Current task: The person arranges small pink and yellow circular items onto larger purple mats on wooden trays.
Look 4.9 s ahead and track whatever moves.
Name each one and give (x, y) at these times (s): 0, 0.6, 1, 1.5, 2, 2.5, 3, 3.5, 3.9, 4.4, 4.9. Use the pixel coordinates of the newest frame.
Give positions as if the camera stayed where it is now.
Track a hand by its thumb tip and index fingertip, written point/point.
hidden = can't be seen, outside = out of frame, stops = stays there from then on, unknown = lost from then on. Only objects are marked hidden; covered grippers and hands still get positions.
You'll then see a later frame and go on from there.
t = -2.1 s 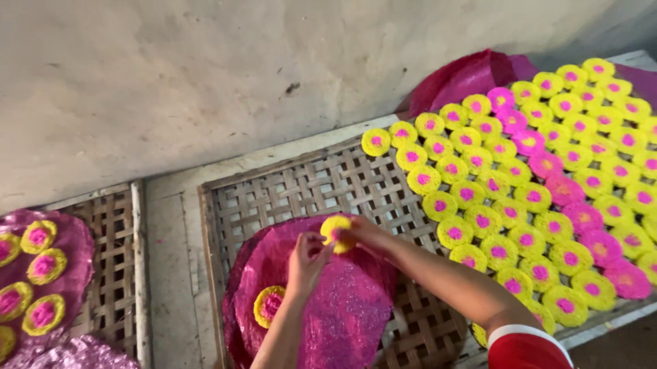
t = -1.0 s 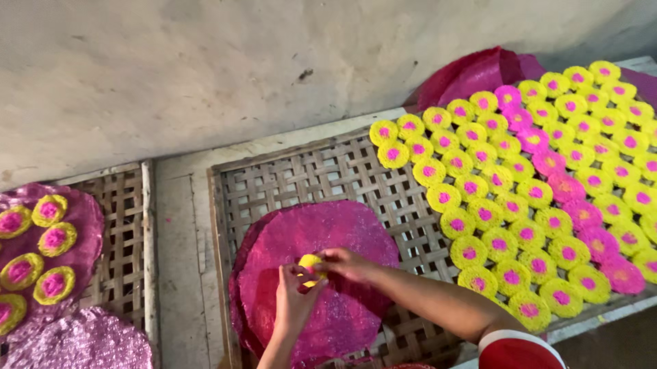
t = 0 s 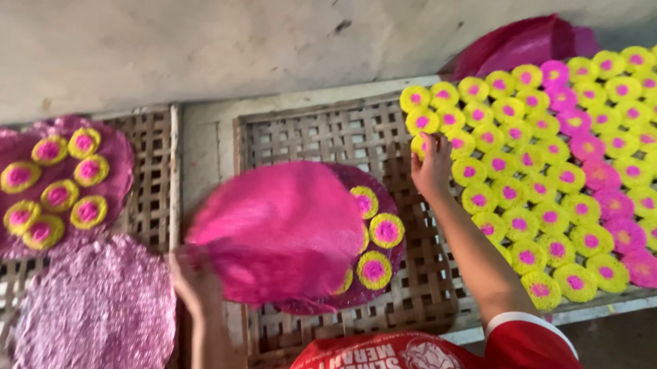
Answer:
yellow disc with pink center: (362, 203) (362, 203) (351, 198) (370, 191) (416, 177) (422, 166) stops
yellow disc with pink center: hidden (316, 196) (316, 196) (316, 196) (313, 199) (387, 201) (425, 200) (435, 192) stops
yellow disc with pink center: (386, 231) (386, 231) (386, 231) (386, 231) (386, 231) (386, 231) (373, 232) (413, 232) (441, 224) stops
yellow disc with pink center: hidden (333, 239) (333, 239) (333, 239) (333, 239) (333, 239) (333, 239) (333, 239) (343, 233) (406, 258) (444, 259)
round magenta mat: (275, 231) (55, 333) (103, 267) stops
left hand: (199, 252)/(197, 250) outside (195, 244)/(181, 235) (313, 199)/(303, 179) (316, 197)/(304, 185) (374, 218)/(366, 203) (364, 238)/(357, 217) (375, 239)/(370, 220) (340, 231)/(332, 217) (394, 268)/(385, 249) (354, 267)/(352, 249)
right hand: (414, 154)/(421, 134) (353, 188)/(354, 182) (343, 211)/(343, 202) (383, 182)/(382, 183) (421, 173)/(430, 163) (397, 201)/(394, 194) (427, 198)/(441, 178) (417, 230)/(418, 220) (442, 223)/(454, 206) (410, 253)/(410, 246) (444, 258)/(460, 241)

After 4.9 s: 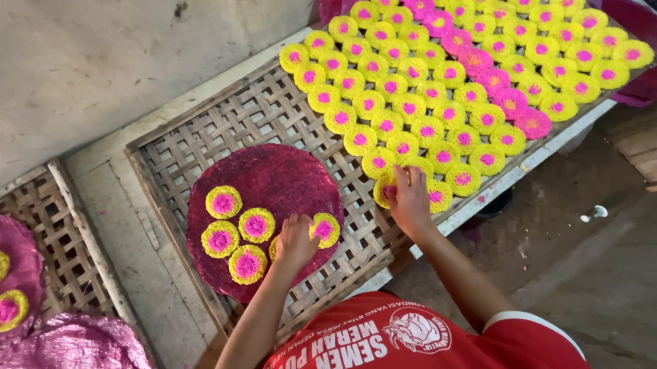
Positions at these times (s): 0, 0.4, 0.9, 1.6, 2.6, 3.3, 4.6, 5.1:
yellow disc with pink center: (388, 192) (388, 177) stops
yellow disc with pink center: (323, 231) (366, 230) (402, 216) (403, 191) stops
yellow disc with pink center: (281, 250) (281, 250) (286, 253) (332, 205) (274, 59) stops
yellow disc with pink center: (223, 202) (223, 202) (223, 202) (223, 202) (256, 177) (298, 142) (289, 77) (289, 77)
yellow disc with pink center: (220, 239) (220, 239) (220, 239) (220, 239) (220, 239) (243, 188) (256, 178) (301, 102)
yellow disc with pink center: (247, 264) (247, 264) (247, 264) (247, 264) (247, 264) (247, 264) (259, 224) (242, 245)
round dark magenta mat: (265, 221) (265, 221) (265, 221) (265, 221) (265, 221) (265, 221) (282, 185) (255, 203)
left hand: (319, 236)/(310, 221) (359, 243)/(347, 225) (284, 254)/(275, 238) (273, 221)/(258, 209) (250, 175)/(221, 160) (235, 183)/(218, 171) (222, 199)/(222, 195) (198, 238)/(191, 239)
right hand: (390, 191)/(397, 169) (371, 224)/(365, 222) (403, 218)/(407, 197) (336, 198)/(330, 193) (277, 62)/(270, 41) (304, 134)/(297, 129) (263, 166)/(261, 164) (303, 96)/(299, 85)

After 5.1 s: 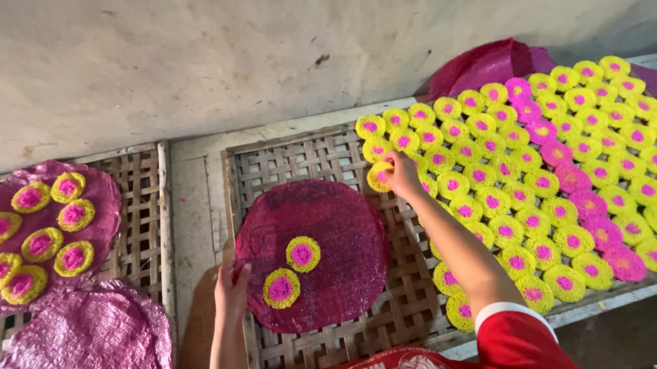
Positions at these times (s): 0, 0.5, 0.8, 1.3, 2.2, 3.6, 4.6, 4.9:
yellow disc with pink center: (281, 288) (306, 285) (322, 270) (392, 201) (394, 194) (394, 194) (394, 194) hidden
yellow disc with pink center: (302, 253) (304, 256) (309, 247) (296, 261) (364, 231) (371, 267) (371, 267) hidden
round dark magenta mat: (311, 256) (323, 257) (320, 249) (306, 264) (323, 253) outside (104, 331) (104, 331)
left hand: (246, 267)/(239, 265) (276, 281)/(276, 269) (270, 282)/(266, 269) (253, 298)/(252, 293) (276, 281)/(283, 269) outside outside outside
right hand: (385, 170)/(386, 160) (304, 276)/(304, 262) (328, 259)/(322, 248) (396, 196)/(397, 185) (381, 227)/(377, 227) (322, 236)/(321, 223) (305, 266)/(303, 257) (309, 263)/(309, 255)

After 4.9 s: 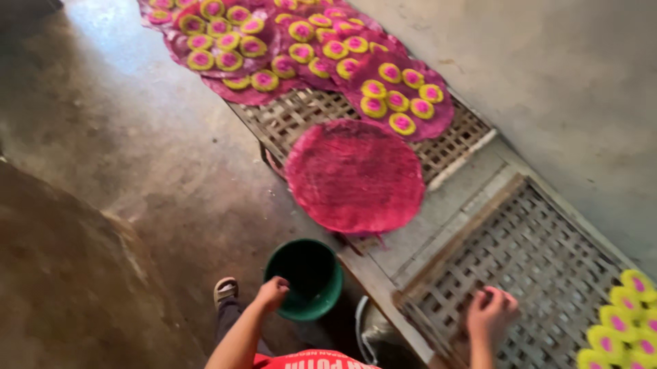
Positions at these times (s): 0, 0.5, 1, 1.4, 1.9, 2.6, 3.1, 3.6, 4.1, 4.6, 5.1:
round purple mat: (221, 36) (221, 36) (221, 36) (222, 37) (198, 9) (196, 29) outside (275, 90) (267, 78) (260, 92) (304, 220)
round purple mat: hidden (194, 23) (194, 23) (194, 23) (194, 23) (195, 53) (209, 19) hidden hidden hidden hidden
yellow disc with pink center: hidden hidden hidden (259, 41) (238, 37) (237, 44) (238, 26) (293, 122) (287, 111) (279, 132) (297, 269)
yellow disc with pink center: hidden hidden hidden (237, 17) (232, 10) (222, 18) outside (307, 98) (297, 84) (291, 106) (333, 257)
yellow disc with pink center: hidden hidden hidden (216, 17) (221, 2) (207, 12) outside (308, 77) (298, 64) (294, 91) (352, 229)
yellow disc with pink center: hidden hidden hidden (231, 47) (207, 17) (206, 34) outside (277, 97) (267, 84) (254, 102) (300, 225)
yellow disc with pink center: hidden hidden hidden (201, 37) (198, 3) (185, 15) outside (292, 60) (284, 47) (287, 65) (358, 192)
yellow disc with pink center: hidden hidden hidden (224, 36) (205, 13) (195, 28) outside (284, 80) (275, 68) (267, 86) (326, 207)
yellow disc with pink center: hidden hidden hidden (212, 59) (185, 20) (175, 35) outside (268, 67) (262, 55) (266, 63) (334, 177)
yellow disc with pink center: hidden hidden hidden (210, 71) (185, 22) (183, 42) outside (257, 83) (249, 71) (239, 83) (297, 188)
yellow disc with pink center: hidden hidden hidden (254, 53) (209, 35) (214, 52) (204, 21) (264, 117) (255, 104) (235, 124) (268, 238)
yellow disc with pink center: hidden hidden hidden (236, 73) (188, 39) (193, 61) (185, 18) (246, 104) (238, 92) (219, 104) (266, 200)
left hand: (290, 281)/(288, 275) (135, 260)/(131, 259) (194, 135)/(196, 134) (199, 59)/(192, 49) (191, 42)/(190, 44) (171, 52)/(172, 51) outside (268, 82)/(273, 73) (260, 60)/(268, 56) (272, 63)/(279, 66) (339, 169)/(355, 179)
right hand: (481, 292)/(489, 288) (331, 199)/(335, 192) (287, 113)/(291, 107) (283, 58)/(287, 45) (262, 25)/(266, 26) (249, 42)/(261, 39) (266, 40)/(275, 45) (310, 139)/(319, 145) (297, 124)/(304, 127) (284, 134)/(297, 132) (304, 309)/(320, 312)

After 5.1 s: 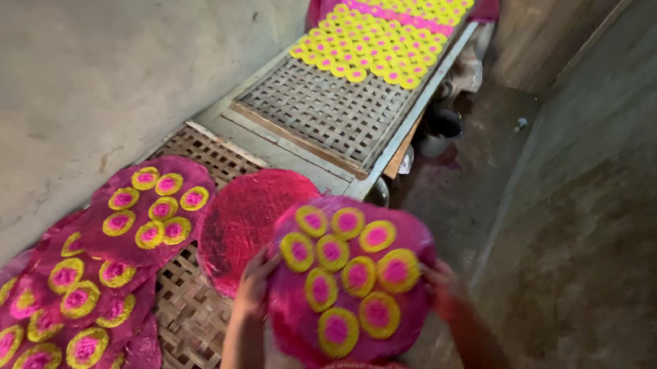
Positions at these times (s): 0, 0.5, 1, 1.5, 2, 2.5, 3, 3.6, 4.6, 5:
round purple mat: (349, 277) (418, 181) (352, 129) (348, 114) stops
yellow disc with pink center: (397, 271) (468, 150) (390, 82) (382, 76) (384, 75) (388, 65) (389, 41) stops
yellow disc with pink center: (377, 236) (439, 141) (360, 84) (358, 76) (358, 76) (360, 76) (384, 75) (403, 54) (403, 43) (403, 43)
yellow disc with pink center: (347, 222) (414, 133) (338, 89) (334, 76) (334, 76) (334, 76) (334, 76) (324, 99) (411, 79) (422, 67)
yellow disc with pink center: (358, 276) (431, 168) (369, 105) (363, 89) (363, 89) (363, 89) (363, 89) (363, 89) (354, 113) (381, 76)
yellow disc with pink center: (312, 220) (389, 127) (318, 94) (318, 81) stops
yellow disc with pink center: (332, 252) (405, 155) (341, 109) (336, 95) stops
yellow disc with pink center: (297, 251) (381, 151) (320, 114) (321, 105) stops
yellow disc with pink center: (320, 289) (405, 177) (354, 123) (347, 102) stops
yellow disc with pink center: (379, 314) (449, 199) (390, 121) (381, 107) stops
yellow disc with pink center: (338, 331) (417, 217) (373, 147) (365, 134) stops
left hand: (277, 257)/(283, 240) (363, 163)/(363, 155) (302, 131)/(295, 125) (327, 120)/(320, 112) (344, 111)/(332, 107) (350, 105)/(342, 101) (372, 86)/(364, 81) (314, 116)/(301, 104) (342, 137)/(335, 130) (382, 99)/(370, 97)
right hand: (421, 261)/(415, 250) (473, 169)/(464, 163) (383, 95)/(377, 93) (378, 116)/(373, 104) (381, 88)/(378, 89) (386, 79)/(385, 72) (382, 88)/(374, 94) (399, 77)/(396, 66) (413, 87)/(415, 79) (383, 92)/(376, 104)

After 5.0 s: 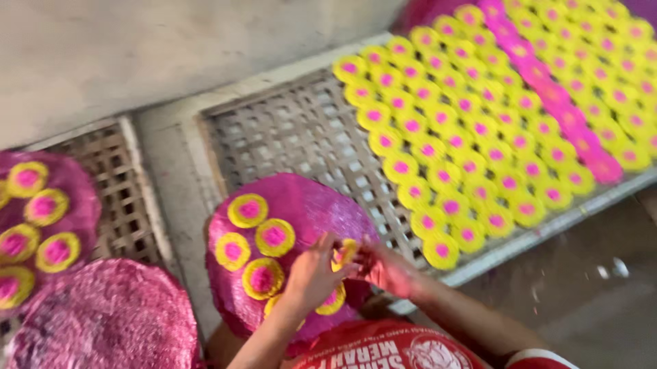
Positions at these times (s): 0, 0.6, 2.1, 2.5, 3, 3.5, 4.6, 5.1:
yellow disc with pink center: (345, 254) (320, 87) (313, 81) stops
yellow disc with pink center: (247, 210) (251, 207) (328, 100) stops
yellow disc with pink center: (274, 237) (274, 237) (282, 235) (328, 152) (337, 126) (330, 125) stops
yellow disc with pink center: (232, 251) (232, 251) (232, 251) (232, 251) (231, 247) (234, 234) (353, 147) (344, 141)
yellow disc with pink center: (263, 278) (263, 278) (263, 278) (263, 278) (263, 278) (263, 278) (258, 264) (279, 243)
left hand: (346, 262)/(334, 245) (250, 218)/(222, 206) (290, 244)/(279, 233) (260, 239)/(243, 231) (230, 259)/(217, 262) (238, 238)/(219, 240) (252, 269)/(233, 268) (275, 232)/(271, 225)
right hand: (365, 240)/(348, 247) (323, 89)/(323, 78) (318, 156)/(323, 154) (331, 155)/(330, 152) (343, 128)/(341, 111) (273, 226)/(267, 216) (357, 141)/(360, 131) (289, 243)/(284, 232)

